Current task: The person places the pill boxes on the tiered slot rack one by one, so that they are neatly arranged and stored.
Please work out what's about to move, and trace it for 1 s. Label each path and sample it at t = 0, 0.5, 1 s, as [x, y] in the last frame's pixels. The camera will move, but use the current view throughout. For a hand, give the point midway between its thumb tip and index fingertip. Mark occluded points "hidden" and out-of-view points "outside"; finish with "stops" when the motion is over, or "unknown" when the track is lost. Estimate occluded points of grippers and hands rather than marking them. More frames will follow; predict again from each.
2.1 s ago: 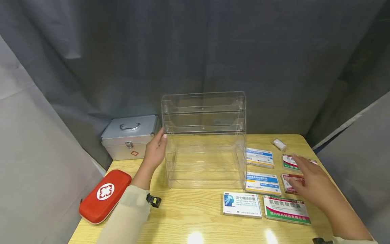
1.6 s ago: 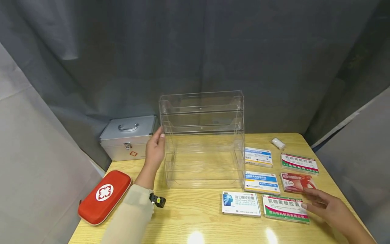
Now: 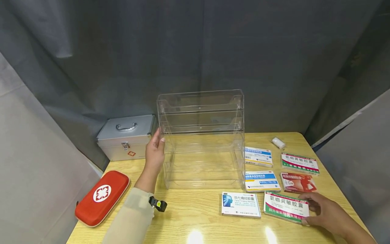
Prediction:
white, green and red pill box: [286, 208] [287, 205] [273, 174]
right hand: [301, 206] [304, 196] [292, 166]

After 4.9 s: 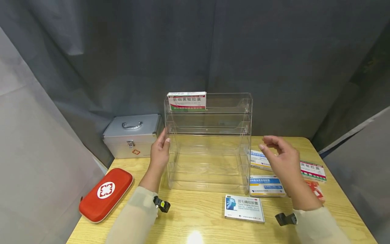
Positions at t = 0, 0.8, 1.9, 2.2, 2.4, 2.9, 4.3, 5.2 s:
red pill box: [314, 190] [314, 190] [309, 194] [310, 194] [311, 196] [312, 176] [232, 86] [229, 100]
right hand: [266, 141] [326, 187] [317, 191] [318, 192] [322, 190] [330, 173] [251, 80] [246, 94]

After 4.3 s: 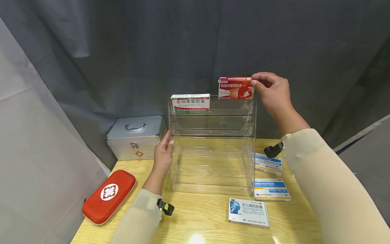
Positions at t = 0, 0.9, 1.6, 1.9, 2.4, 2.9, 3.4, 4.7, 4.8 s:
red pill box: [236, 88] [233, 102] stops
right hand: [255, 82] [250, 95] [256, 95] [278, 117] [319, 166] [324, 171] [321, 177] [331, 176] [333, 174]

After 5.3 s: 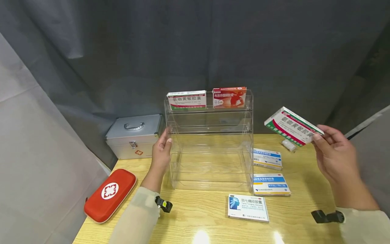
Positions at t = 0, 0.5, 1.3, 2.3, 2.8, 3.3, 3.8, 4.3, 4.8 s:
white, green and red pill box: [294, 127] [224, 113] [192, 117] [188, 122] stops
right hand: [316, 131] [249, 111] [213, 113] [207, 116] [221, 118] [283, 139] [282, 155] [279, 157] [285, 154]

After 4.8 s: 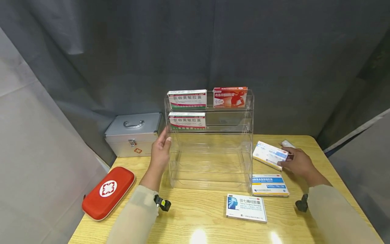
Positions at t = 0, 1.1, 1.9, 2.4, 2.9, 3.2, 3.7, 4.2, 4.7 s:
white, blue and yellow pill box: [271, 155] [289, 120] [230, 105] [227, 116] [227, 118] stops
right hand: [284, 155] [312, 122] [252, 98] [246, 107] [245, 114] [245, 115] [248, 119] [272, 152] [279, 180]

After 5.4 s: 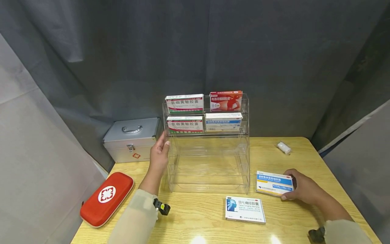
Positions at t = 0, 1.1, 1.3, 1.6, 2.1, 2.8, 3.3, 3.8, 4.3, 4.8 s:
white, blue and yellow pill box: [275, 184] [283, 171] [282, 155] [257, 139] [212, 136] [189, 142] stops
right hand: [285, 184] [301, 166] [302, 153] [280, 136] [232, 131] [206, 138] [203, 137] [218, 139] [252, 172] [261, 199]

